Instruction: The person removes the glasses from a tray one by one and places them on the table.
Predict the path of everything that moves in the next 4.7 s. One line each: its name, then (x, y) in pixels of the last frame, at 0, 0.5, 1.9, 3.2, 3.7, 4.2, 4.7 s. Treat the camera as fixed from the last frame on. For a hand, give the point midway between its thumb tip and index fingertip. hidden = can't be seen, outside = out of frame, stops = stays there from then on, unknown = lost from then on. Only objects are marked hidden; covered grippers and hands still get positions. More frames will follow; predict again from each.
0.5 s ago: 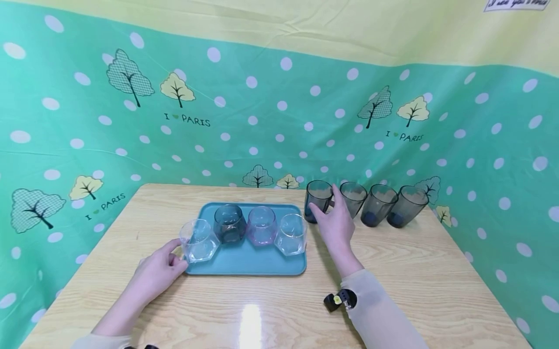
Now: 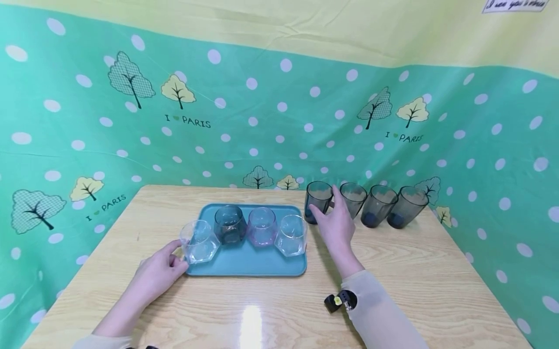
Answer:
clear hexagonal glass: (291, 236) (291, 236) (292, 235) (292, 236) (307, 230) (343, 229) (377, 233)
right hand: (321, 195) (328, 190) (295, 227) (292, 236) (306, 232) (342, 231) (378, 235)

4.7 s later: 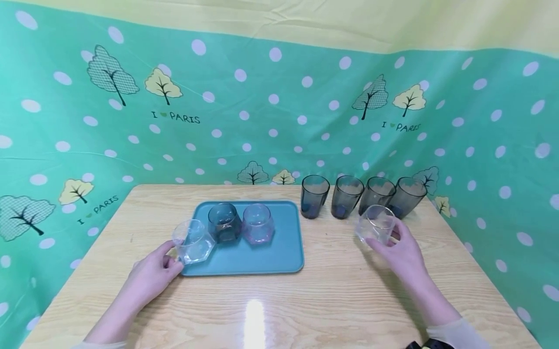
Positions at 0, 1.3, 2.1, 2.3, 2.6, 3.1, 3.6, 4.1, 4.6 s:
clear hexagonal glass: (375, 226) (421, 226) stops
right hand: (376, 228) (427, 228) stops

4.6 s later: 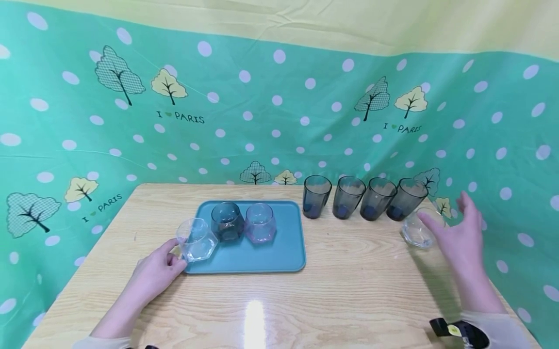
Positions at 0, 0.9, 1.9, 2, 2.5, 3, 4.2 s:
right hand: (444, 202) (343, 193) (268, 204) (265, 207) (261, 216) (259, 222) (257, 225)

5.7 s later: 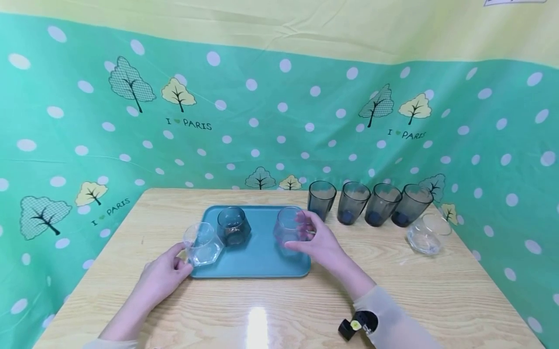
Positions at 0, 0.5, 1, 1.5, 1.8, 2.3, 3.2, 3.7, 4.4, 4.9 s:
pink hexagonal glass: (291, 228) (320, 229) (342, 232) (369, 235) (378, 236) (384, 237) (390, 236) stops
right hand: (288, 229) (318, 231) (341, 233) (368, 235) (378, 236) (384, 238) (393, 236) (395, 235) (384, 211) (298, 218)

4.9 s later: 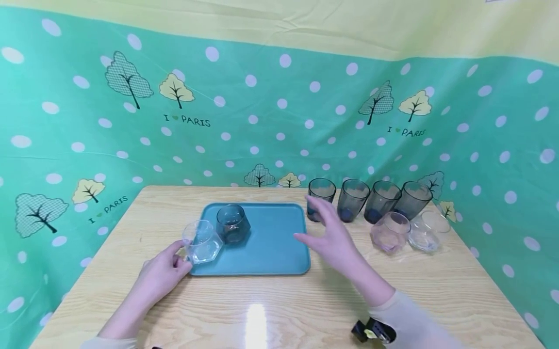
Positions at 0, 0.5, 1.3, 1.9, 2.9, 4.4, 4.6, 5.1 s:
dark gray hexagonal glass: (233, 225) (233, 225) (233, 225) (233, 224) (234, 224) (264, 219) (274, 217) (297, 220)
right hand: (297, 216) (261, 217) (238, 215) (232, 219) (229, 224) (261, 218) (270, 218) (294, 218)

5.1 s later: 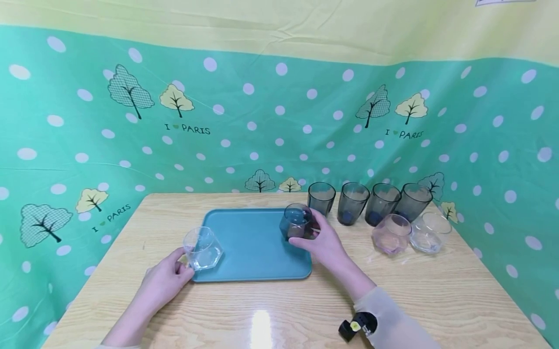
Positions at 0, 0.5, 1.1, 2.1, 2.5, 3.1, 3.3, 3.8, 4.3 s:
dark gray hexagonal glass: (298, 224) (322, 226) (342, 230) (351, 232) stops
right hand: (294, 223) (320, 224) (340, 230) (350, 231) (352, 231) (356, 231) (359, 226) (344, 215) (269, 221)

